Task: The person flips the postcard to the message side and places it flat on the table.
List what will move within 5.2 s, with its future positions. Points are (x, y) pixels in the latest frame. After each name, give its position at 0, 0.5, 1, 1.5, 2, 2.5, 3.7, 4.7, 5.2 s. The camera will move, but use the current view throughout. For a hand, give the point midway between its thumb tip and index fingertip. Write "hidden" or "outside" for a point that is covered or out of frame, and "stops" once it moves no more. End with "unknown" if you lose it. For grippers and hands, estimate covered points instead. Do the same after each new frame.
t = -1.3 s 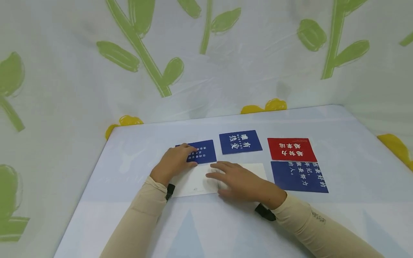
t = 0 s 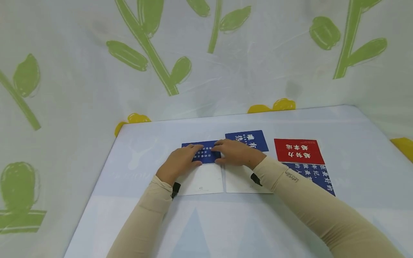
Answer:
blue postcard with small white text: (202, 153) (201, 152) (201, 152) (200, 151) (200, 150) (199, 149) (197, 146) (198, 147) (198, 149)
left hand: (201, 155) (200, 155) (199, 157) (188, 158) (187, 157) (186, 155) (183, 147) (182, 143) (183, 143)
right hand: (212, 157) (212, 158) (211, 157) (211, 157) (211, 156) (211, 153) (211, 144) stops

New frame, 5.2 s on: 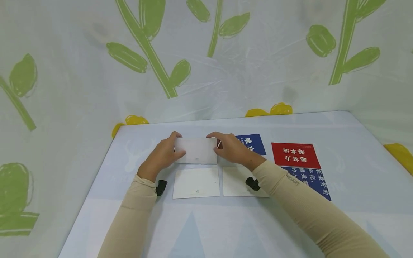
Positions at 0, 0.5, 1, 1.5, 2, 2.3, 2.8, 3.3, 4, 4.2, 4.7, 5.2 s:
left hand: (182, 145) (183, 148) (183, 149) (184, 149) (184, 150) (184, 150) (184, 150) (184, 151) (185, 152) (186, 154) stops
right hand: (208, 144) (208, 145) (205, 152) (205, 157) (205, 158) (204, 158) (204, 159) (205, 160) (205, 161) (205, 161) (205, 161) (209, 158)

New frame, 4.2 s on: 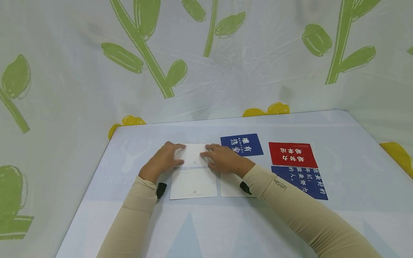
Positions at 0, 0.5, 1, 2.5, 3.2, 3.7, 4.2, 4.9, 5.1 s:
right hand: (202, 161) (202, 161) (206, 158) (238, 155) (240, 158) stops

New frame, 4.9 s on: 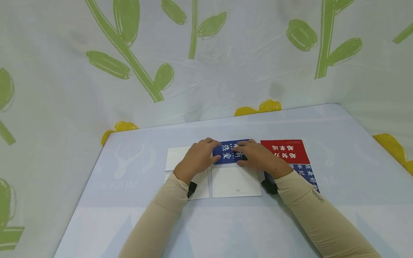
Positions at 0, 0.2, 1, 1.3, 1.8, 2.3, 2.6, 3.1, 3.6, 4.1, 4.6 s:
left hand: (219, 152) (222, 154) (222, 160) (222, 160) (222, 158) (221, 158) (221, 158) (218, 153) (217, 150) (215, 147) (214, 143)
right hand: (234, 158) (234, 158) (235, 159) (235, 158) (235, 157) (237, 159) (237, 157) (238, 154) (239, 151) (240, 147) (239, 142)

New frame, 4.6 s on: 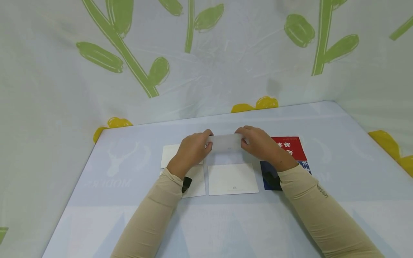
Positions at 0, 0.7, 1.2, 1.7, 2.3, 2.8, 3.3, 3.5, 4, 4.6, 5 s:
left hand: (210, 140) (211, 141) (212, 142) (212, 142) (213, 144) (214, 147) (214, 151) stops
right hand: (236, 139) (234, 139) (233, 140) (232, 142) (233, 145) (233, 147) (234, 150) (234, 151) (235, 152) (251, 145) (272, 151)

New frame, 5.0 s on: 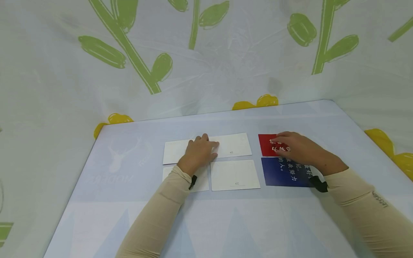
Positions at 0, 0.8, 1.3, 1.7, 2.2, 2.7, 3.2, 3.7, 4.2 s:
left hand: (216, 150) (217, 150) (216, 150) (221, 148) (253, 146) (265, 151) (262, 153) (259, 151) (259, 149)
right hand: (273, 148) (273, 151) (272, 150) (273, 150) (282, 150) stops

